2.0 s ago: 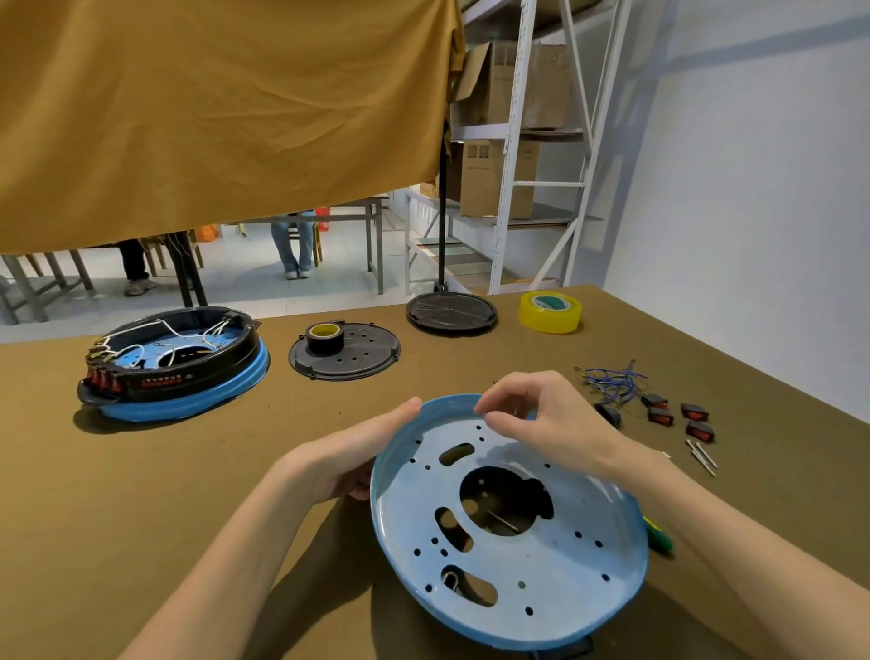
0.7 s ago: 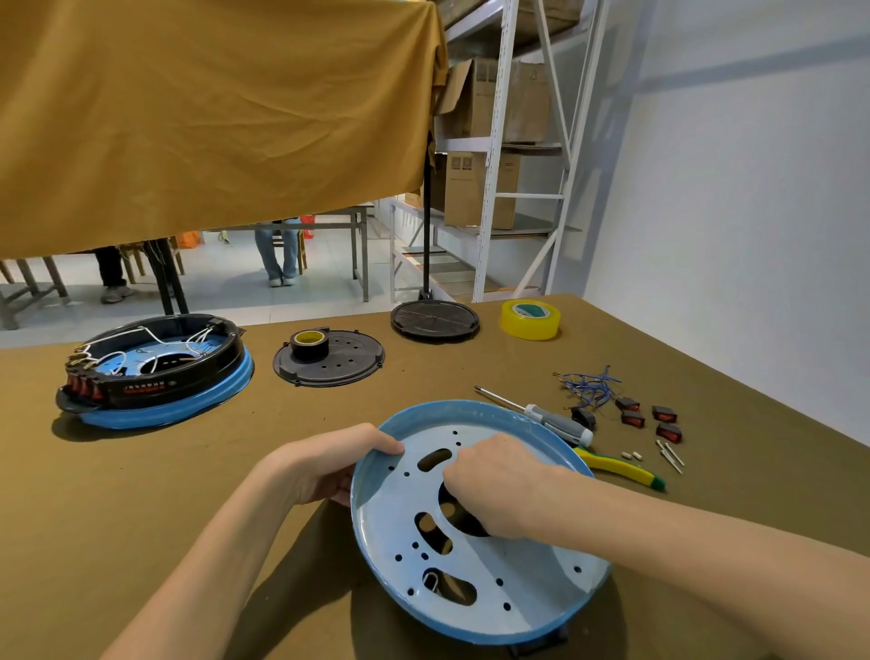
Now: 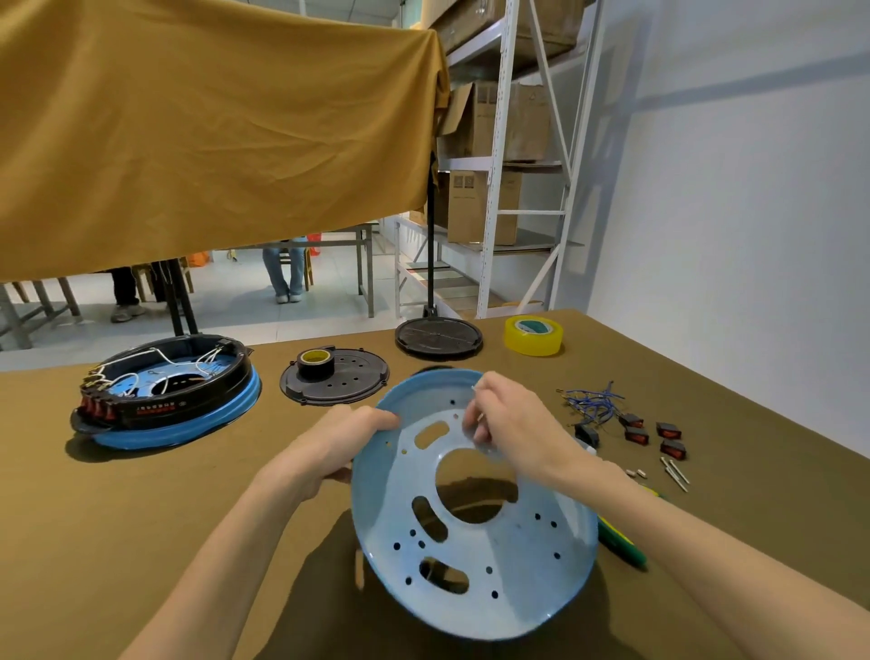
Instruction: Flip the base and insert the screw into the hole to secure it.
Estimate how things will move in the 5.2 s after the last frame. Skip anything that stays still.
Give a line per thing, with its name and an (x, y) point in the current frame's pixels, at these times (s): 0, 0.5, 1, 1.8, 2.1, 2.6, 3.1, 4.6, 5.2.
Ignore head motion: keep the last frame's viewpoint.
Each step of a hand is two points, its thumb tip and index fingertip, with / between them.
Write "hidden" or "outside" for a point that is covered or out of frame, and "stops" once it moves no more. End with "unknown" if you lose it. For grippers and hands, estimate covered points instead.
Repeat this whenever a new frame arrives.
round blue and black appliance base: (474, 501) (468, 422) (473, 482) (458, 478) (450, 477) (435, 524) (434, 530) (456, 552) (455, 550)
small silver screw: hidden (558, 433) hidden hidden hidden hidden hidden (581, 445) (567, 438)
left hand: (398, 417)/(391, 445) (475, 467)/(454, 387) (559, 571)/(561, 528) (482, 444)/(488, 447) (389, 440)/(377, 431) (384, 460)/(376, 440) (352, 454)/(351, 462) (476, 529)/(493, 500) (529, 526)/(528, 522)
right hand: (482, 389)/(477, 416) (544, 423)/(515, 411) (585, 470)/(551, 476) (555, 420)/(561, 436) (509, 430)/(544, 430) (484, 448)/(515, 437) (467, 438)/(504, 420) (538, 479)/(567, 464) (529, 456)/(564, 447)

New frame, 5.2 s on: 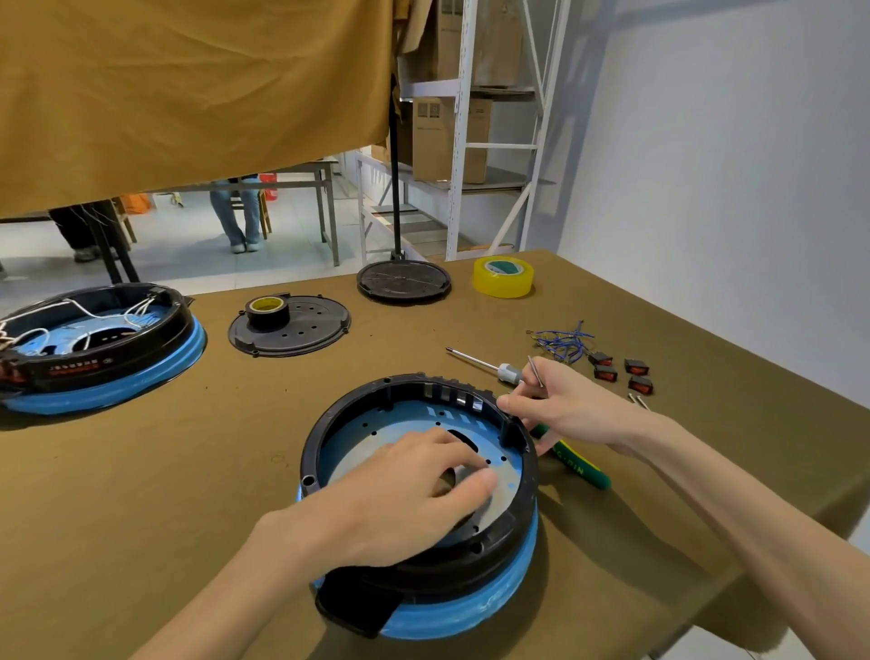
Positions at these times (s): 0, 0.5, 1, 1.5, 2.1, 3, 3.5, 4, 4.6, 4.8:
round blue and black appliance base: (421, 498) (419, 500) (421, 507) (424, 507) (418, 505) (404, 442) (367, 413) (323, 382) (451, 441) (471, 469)
small silver screw: (538, 378) (519, 366) (523, 372) (540, 378) hidden hidden (531, 373) (490, 341) (452, 356) (424, 378)
left hand: (498, 472)/(498, 465) (523, 540)/(523, 495) (538, 544)/(528, 496) (477, 424)/(502, 378) (471, 449)/(445, 436) (503, 383)/(488, 324) (508, 387)/(451, 327) (401, 366)/(378, 298) (380, 352)/(385, 359) (394, 388)/(397, 396)
right hand: (498, 399)/(535, 388) (489, 388)/(520, 379) (491, 393)/(524, 386) (494, 390)/(524, 401) (494, 413)/(505, 418) (463, 352)/(481, 353) (501, 340)/(510, 345) (463, 311)/(466, 328) (461, 355)/(456, 355) (431, 362)/(430, 375)

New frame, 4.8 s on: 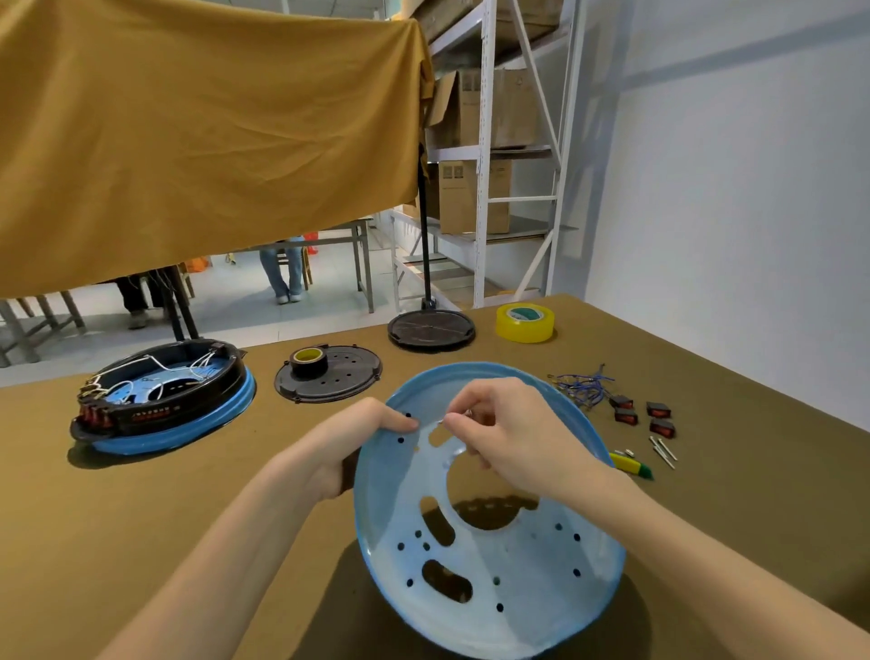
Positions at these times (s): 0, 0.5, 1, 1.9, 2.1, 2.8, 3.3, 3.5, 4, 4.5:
round blue and black appliance base: (488, 508) (491, 515) (489, 518) (502, 525) (506, 531) (509, 537) (477, 525) (448, 476) (455, 471) (456, 459)
small silver screw: (443, 422) (401, 436) (396, 447) (399, 451) (402, 457) (405, 463) (370, 467) (355, 469) stops
left hand: (417, 431)/(420, 438) (415, 457)/(419, 462) (411, 463)/(422, 464) (417, 443)/(417, 469) (421, 442)/(421, 472) (420, 452)/(413, 489) (394, 459)/(399, 478) (365, 444)/(371, 464) (381, 464)/(371, 516) (358, 434)/(371, 493)
right hand: (448, 407)/(447, 419) (411, 419)/(406, 416) (409, 432)/(398, 434) (401, 441)/(412, 448) (407, 446)/(414, 454) (408, 452)/(420, 458) (508, 381)/(501, 383) (514, 436)/(544, 415) (507, 470)/(520, 422) (509, 457)/(507, 418)

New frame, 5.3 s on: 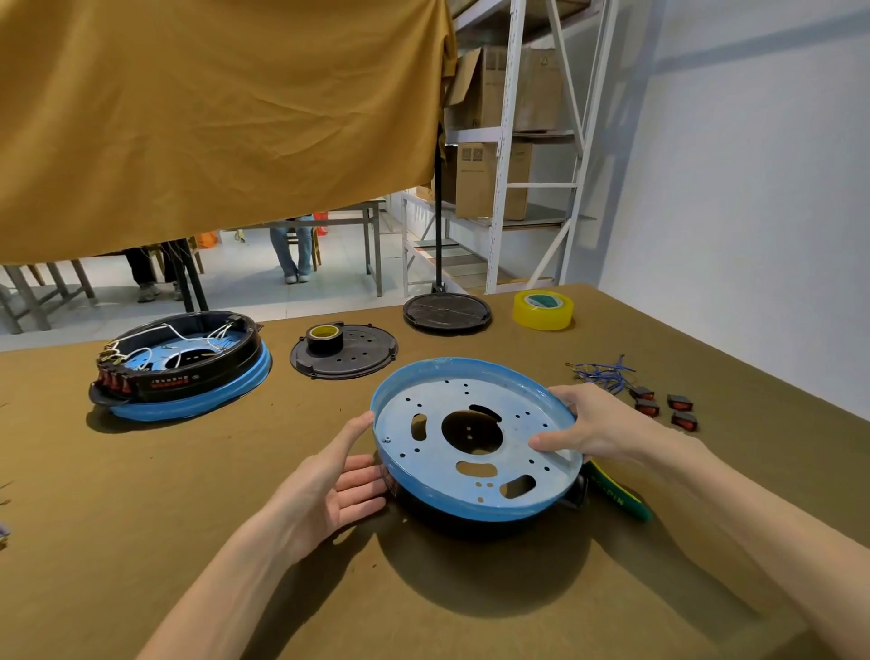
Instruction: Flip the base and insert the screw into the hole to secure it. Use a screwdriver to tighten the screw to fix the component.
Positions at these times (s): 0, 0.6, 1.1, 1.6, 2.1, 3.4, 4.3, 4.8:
round blue and black appliance base: (476, 442) (466, 448) (473, 448) (474, 452) (476, 452) (487, 456) stops
small silver screw: (386, 440) (386, 440) (386, 440) (386, 440) (376, 452) (385, 461) stops
gray and white screwdriver: hidden (557, 402) (505, 284) (425, 352) (406, 361) (386, 371) (392, 371) (392, 374)
left hand: (383, 416)/(378, 459) (380, 436)/(372, 460) (386, 433)/(376, 457) (381, 431)/(376, 458) (381, 433)/(377, 458) (396, 454)/(388, 463) stops
right hand: (529, 440)/(526, 414) (556, 405)/(589, 415) (533, 266)/(534, 275) (441, 295)/(441, 309) (417, 305)/(419, 315) (369, 325)/(392, 314) (392, 336)/(385, 308) (373, 345)/(377, 316)

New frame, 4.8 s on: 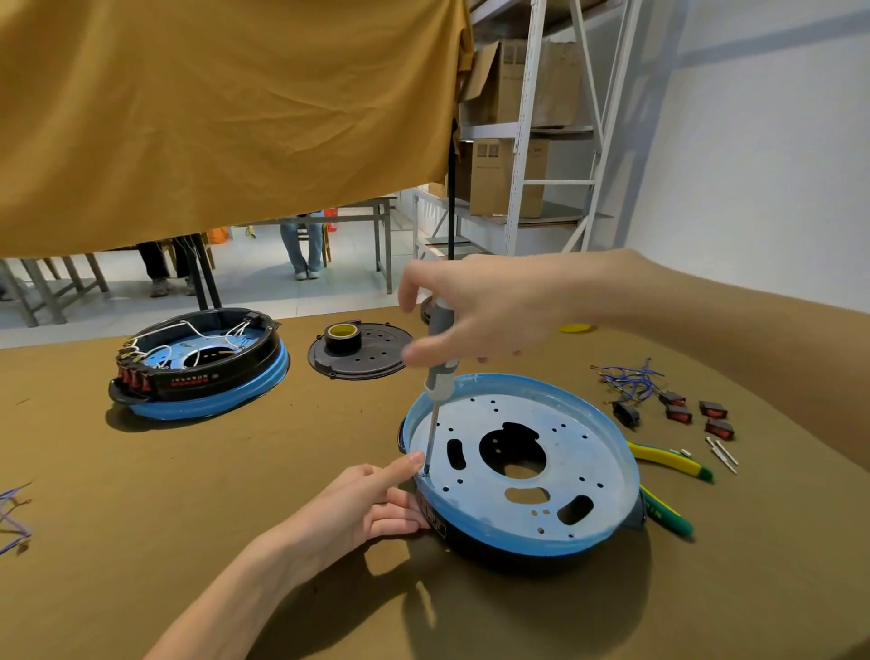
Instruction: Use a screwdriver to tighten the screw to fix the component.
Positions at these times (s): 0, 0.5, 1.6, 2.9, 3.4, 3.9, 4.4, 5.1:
right hand: (407, 348)/(410, 317) (402, 337)/(423, 325) (413, 337)/(430, 322) (422, 353)/(433, 332) (433, 357)/(443, 335) (421, 357)/(434, 331) (414, 348)/(438, 339) (425, 362)/(418, 334)

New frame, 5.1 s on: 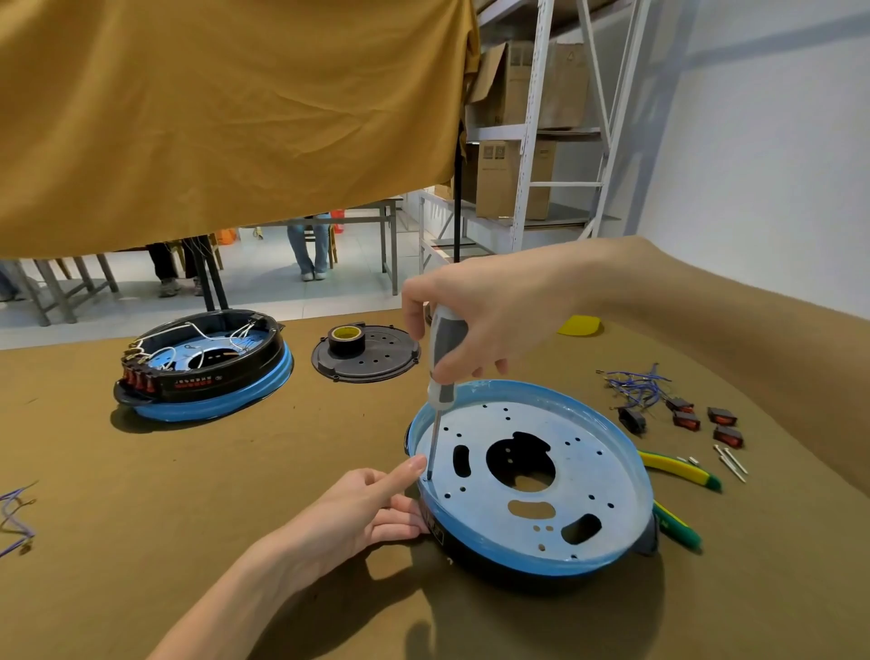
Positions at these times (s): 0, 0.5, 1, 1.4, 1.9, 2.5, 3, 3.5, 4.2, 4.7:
round blue and black appliance base: (529, 479) (533, 483) (533, 485) (534, 486) (533, 485) (533, 485) (524, 475) (478, 461) (477, 459) (478, 448)
small silver screw: (430, 480) (434, 486) (430, 488) (432, 490) (429, 491) (431, 493) (446, 464) (446, 464) (446, 464) hidden
gray and white screwdriver: (440, 393) (442, 395) (444, 396) (445, 398) (442, 397) (442, 399) (600, 397) (627, 412) (624, 419) (624, 419)
left hand: (430, 468)/(406, 475) (429, 463)/(405, 472) (430, 465)/(401, 468) (429, 468)/(398, 466) (430, 467)/(399, 465) (432, 459)/(407, 464) (428, 443)/(402, 465) (398, 445)/(379, 443) (420, 444)/(391, 406) (495, 533)/(469, 507)
right hand: (427, 367)/(420, 339) (427, 368)/(430, 348) (443, 373)/(442, 354) (441, 374)/(443, 357) (439, 374)/(445, 359) (431, 377)/(444, 363) (617, 408)/(644, 394) (634, 424)/(642, 407) (567, 424)/(556, 394) (687, 431)/(674, 432)

